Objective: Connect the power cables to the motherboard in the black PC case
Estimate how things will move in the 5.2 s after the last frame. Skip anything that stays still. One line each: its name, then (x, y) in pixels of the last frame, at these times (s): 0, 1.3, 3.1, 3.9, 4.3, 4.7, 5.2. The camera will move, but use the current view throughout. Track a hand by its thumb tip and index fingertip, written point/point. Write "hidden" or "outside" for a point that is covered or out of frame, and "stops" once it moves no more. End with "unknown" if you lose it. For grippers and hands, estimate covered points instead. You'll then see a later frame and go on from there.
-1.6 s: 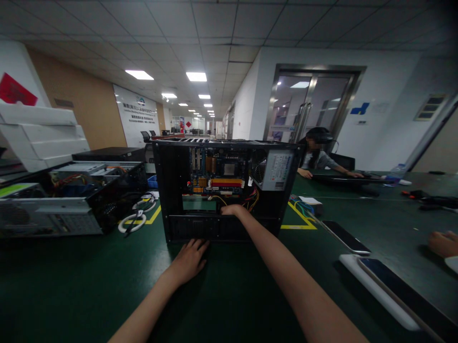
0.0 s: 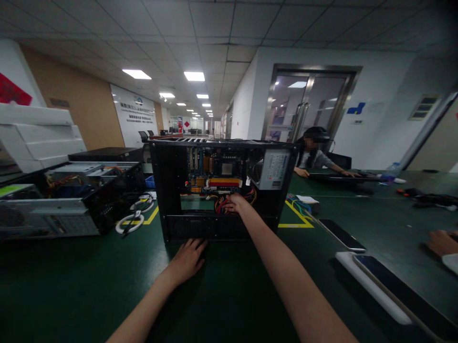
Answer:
multicolored power cable bundle with connector: (226, 203) (225, 203) hidden (241, 202) (245, 201) stops

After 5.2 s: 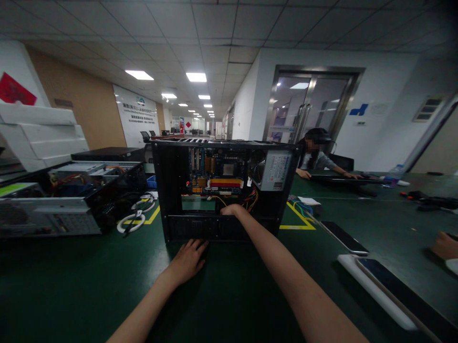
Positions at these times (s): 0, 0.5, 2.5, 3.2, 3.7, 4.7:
multicolored power cable bundle with connector: (247, 202) (246, 202) (225, 203) (224, 204) (225, 203) (240, 203)
right hand: (224, 223)/(222, 225) (222, 221)/(220, 221) (226, 197)/(226, 196) (227, 196)/(227, 195) (227, 197)/(227, 195) (227, 198)/(224, 198)

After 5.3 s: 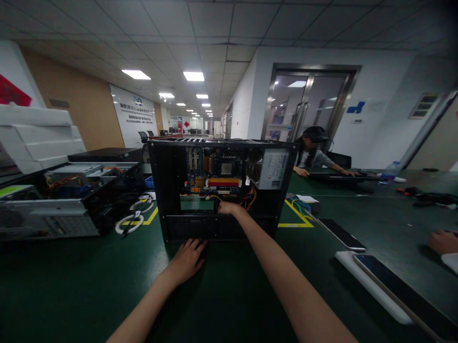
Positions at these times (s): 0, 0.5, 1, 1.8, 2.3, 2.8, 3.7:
multicolored power cable bundle with connector: (243, 202) (245, 202) (245, 202) (226, 204) stops
right hand: (219, 215)/(218, 215) (221, 221)/(219, 221) (221, 220)/(219, 218) (222, 199)/(221, 199) (226, 199)/(226, 198) stops

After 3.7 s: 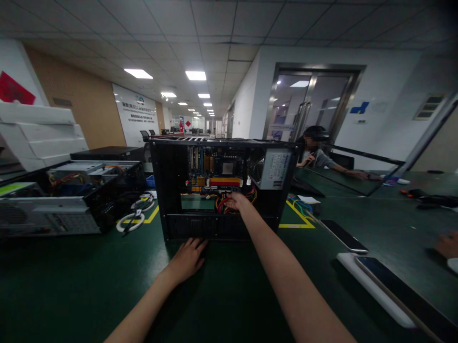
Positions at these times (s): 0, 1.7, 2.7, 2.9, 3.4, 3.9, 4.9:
multicolored power cable bundle with connector: (225, 202) hidden (246, 201) (244, 201) (226, 203) stops

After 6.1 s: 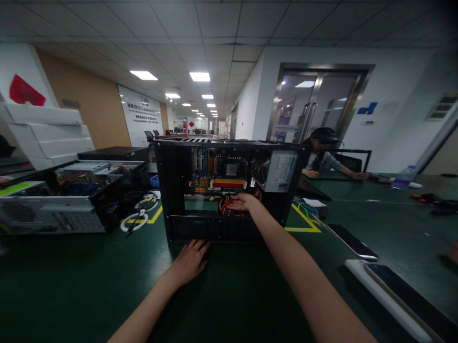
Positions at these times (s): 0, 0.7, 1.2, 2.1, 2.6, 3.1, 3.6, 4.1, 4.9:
multicolored power cable bundle with connector: (228, 204) (243, 207) (250, 202) (252, 201) (252, 201) (249, 201) (230, 205) stops
right hand: (232, 198)/(231, 197) (237, 207)/(234, 204) (236, 220)/(232, 222) (231, 227)/(229, 228) (230, 225)/(226, 227) (225, 217)/(227, 218) (234, 200)/(234, 198) (236, 202)/(236, 199) (234, 201)/(232, 196)

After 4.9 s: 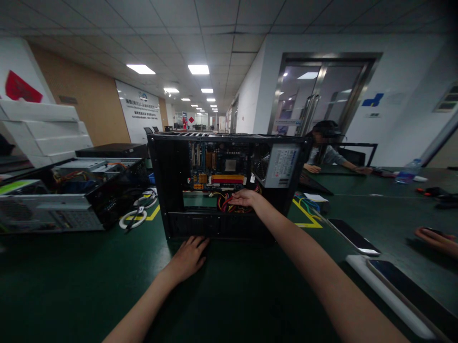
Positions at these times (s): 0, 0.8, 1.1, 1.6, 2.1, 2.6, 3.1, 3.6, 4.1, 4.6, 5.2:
multicolored power cable bundle with connector: (229, 201) (228, 202) (228, 202) (228, 201) (229, 202) (242, 202) (250, 197) (253, 197) (252, 197) (252, 196) (227, 204)
right hand: (234, 197)/(232, 192) (232, 196)/(231, 191) (233, 194)/(231, 190) (233, 195)/(230, 190) (232, 196)/(229, 195) (242, 193)/(237, 193) (231, 210)/(226, 212) (230, 223)/(228, 223) (231, 223)/(230, 223) (230, 220)/(228, 222) (224, 201)/(225, 201)

